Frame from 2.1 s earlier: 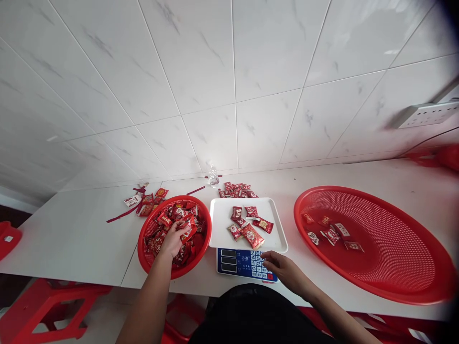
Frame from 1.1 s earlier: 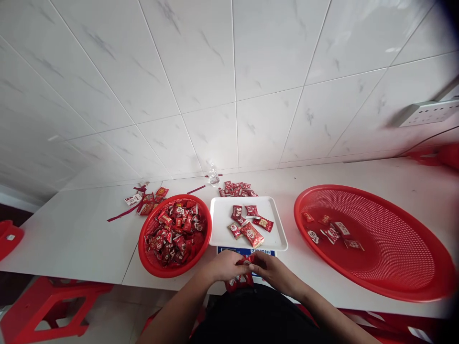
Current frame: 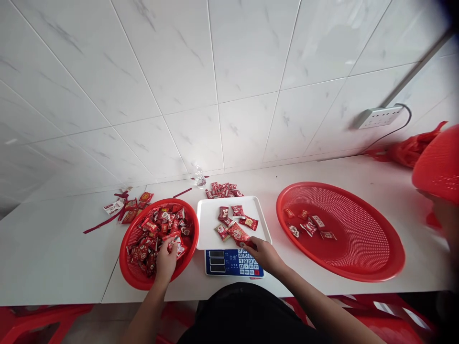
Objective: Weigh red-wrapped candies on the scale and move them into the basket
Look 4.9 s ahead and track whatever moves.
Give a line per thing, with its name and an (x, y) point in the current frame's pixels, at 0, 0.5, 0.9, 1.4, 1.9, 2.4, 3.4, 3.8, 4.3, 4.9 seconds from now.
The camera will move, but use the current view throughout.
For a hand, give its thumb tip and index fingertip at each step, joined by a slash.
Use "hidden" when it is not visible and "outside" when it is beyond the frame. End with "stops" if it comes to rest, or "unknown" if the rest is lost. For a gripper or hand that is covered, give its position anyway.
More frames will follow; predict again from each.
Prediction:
small red candy: (245, 243) (239, 229) (243, 236) hidden hidden hidden hidden hidden hidden hidden
right hand: (244, 244)/(249, 250) (242, 238)/(242, 238) (238, 239)/(237, 238) (224, 233)/(222, 230) (242, 229)/(240, 225) (232, 219)/(230, 217) (221, 225)/(220, 224) (244, 236)/(242, 234) (242, 236)/(242, 237) (238, 225)/(241, 232)

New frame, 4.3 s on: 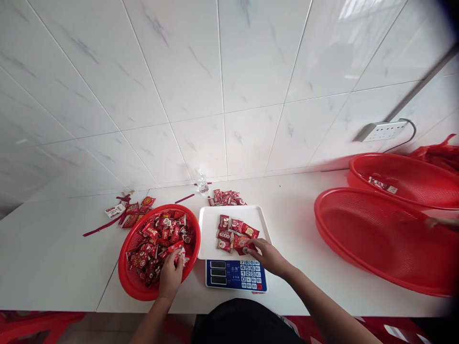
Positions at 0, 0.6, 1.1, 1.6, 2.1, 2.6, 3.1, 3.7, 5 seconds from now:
long orange-red candy packet: (242, 244) (242, 243) (242, 243) (242, 243) (238, 241) (256, 238) (290, 234) stops
small red patterned candy: (224, 235) (224, 235) (224, 235) (224, 235) (224, 235) (224, 235) (224, 235) (235, 232) hidden
left hand: (181, 256)/(181, 250) (181, 256)/(182, 250) (179, 253)/(177, 246) (186, 256)/(185, 247) (194, 262)/(191, 248) stops
right hand: (247, 247)/(246, 248) (242, 235)/(245, 243) (236, 254)/(231, 247) (285, 247)/(291, 237) (239, 248)/(240, 230) (252, 237)/(253, 229) (247, 227)/(255, 213) (233, 233)/(230, 223) (216, 242)/(216, 224)

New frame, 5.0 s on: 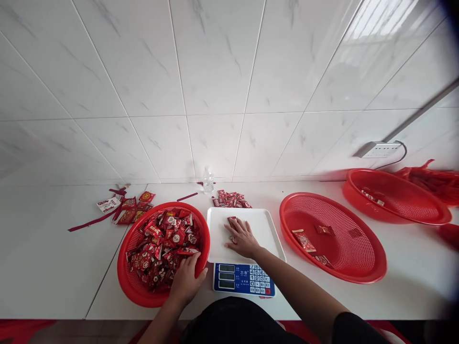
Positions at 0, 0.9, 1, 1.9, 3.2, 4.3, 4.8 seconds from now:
large square red snack packet: hidden hidden hidden hidden (229, 271) (243, 233) (243, 233)
left hand: (203, 268)/(200, 253) (221, 308)/(231, 283) outside unknown
right hand: (226, 244)/(225, 226) (301, 231)/(313, 223) (299, 233)/(312, 224) (256, 258)/(255, 244) (239, 267)/(240, 276) (249, 268)/(243, 261) (247, 273)/(241, 257)

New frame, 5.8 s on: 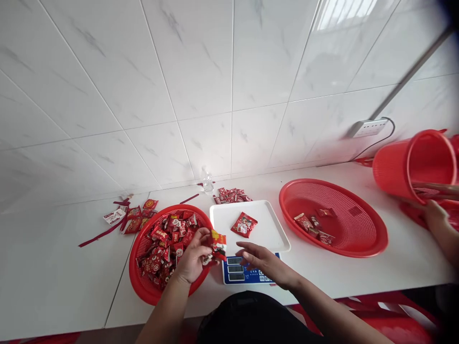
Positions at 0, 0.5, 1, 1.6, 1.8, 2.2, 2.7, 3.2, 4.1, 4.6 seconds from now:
dark red candy with white print: (209, 258) (237, 271) (235, 239) (230, 243) stops
red and yellow snack packet: (218, 245) (239, 251) (264, 237) (248, 252) (257, 247) (260, 237) (226, 239) (193, 240) stops
red candy with round white logo: hidden hidden hidden hidden hidden hidden hidden hidden (162, 236) (231, 269)
left hand: (211, 250)/(209, 234) (244, 256)/(240, 246) (241, 239)/(232, 219) (251, 256)/(246, 241) (229, 245)/(226, 234) (205, 260)/(206, 253) (204, 261)/(206, 258) (185, 254)/(179, 237) (180, 239)/(178, 241) (239, 255)/(239, 253)
right hand: (242, 253)/(234, 246) (246, 250)/(246, 254) (265, 232)/(264, 234) (253, 255)/(249, 254) (261, 245)/(257, 244) (264, 241)/(261, 231) (230, 251)/(225, 226) (244, 255)/(236, 245) (252, 257)/(244, 252) (243, 255)/(235, 252)

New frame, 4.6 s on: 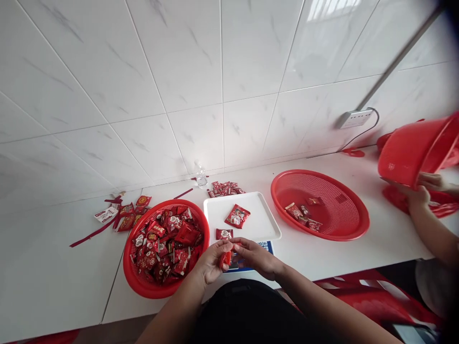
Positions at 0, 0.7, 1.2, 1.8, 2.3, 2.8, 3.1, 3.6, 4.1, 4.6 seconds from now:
small orange-red candy: (227, 259) (250, 229) stops
red candy with round white logo: (223, 259) (229, 229) (236, 231) stops
narrow dark red candy: hidden hidden hidden hidden hidden (177, 248) (172, 243) (206, 241) (252, 235) (259, 221)
left hand: (231, 245)/(232, 243) (226, 215)/(224, 212) (239, 241)/(238, 228) (190, 242)/(189, 233) (182, 249)/(178, 244) (180, 248)/(180, 250) (169, 240)/(169, 241) (199, 236)/(199, 234) (223, 242)/(223, 234) (208, 253)/(203, 240)
right hand: (235, 245)/(228, 243) (252, 234)/(250, 226) (247, 249)/(242, 234) (241, 250)/(238, 237) (246, 257)/(242, 247) (252, 257)/(247, 246) (252, 256)/(246, 246) (246, 258)/(241, 250) (254, 240)/(254, 245) (257, 233)/(254, 222)

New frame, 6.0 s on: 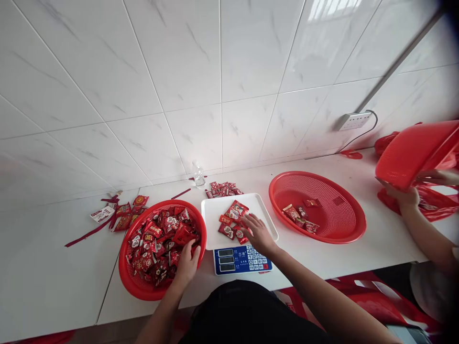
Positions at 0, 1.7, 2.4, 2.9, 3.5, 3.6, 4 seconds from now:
pink-red and white candy packets: hidden hidden hidden hidden (176, 248) (177, 246) (188, 231)
left hand: (198, 249)/(197, 241) (185, 248)/(186, 252) (183, 244)/(183, 244) (185, 249)/(183, 248) (180, 248)/(178, 249) (176, 245)/(174, 247) (184, 232)/(181, 229)
right hand: (241, 228)/(240, 218) (258, 244)/(254, 236) (259, 245)/(256, 238) (258, 245)/(254, 239) (260, 244)/(253, 237) (259, 243)/(253, 237) (245, 242)/(239, 237)

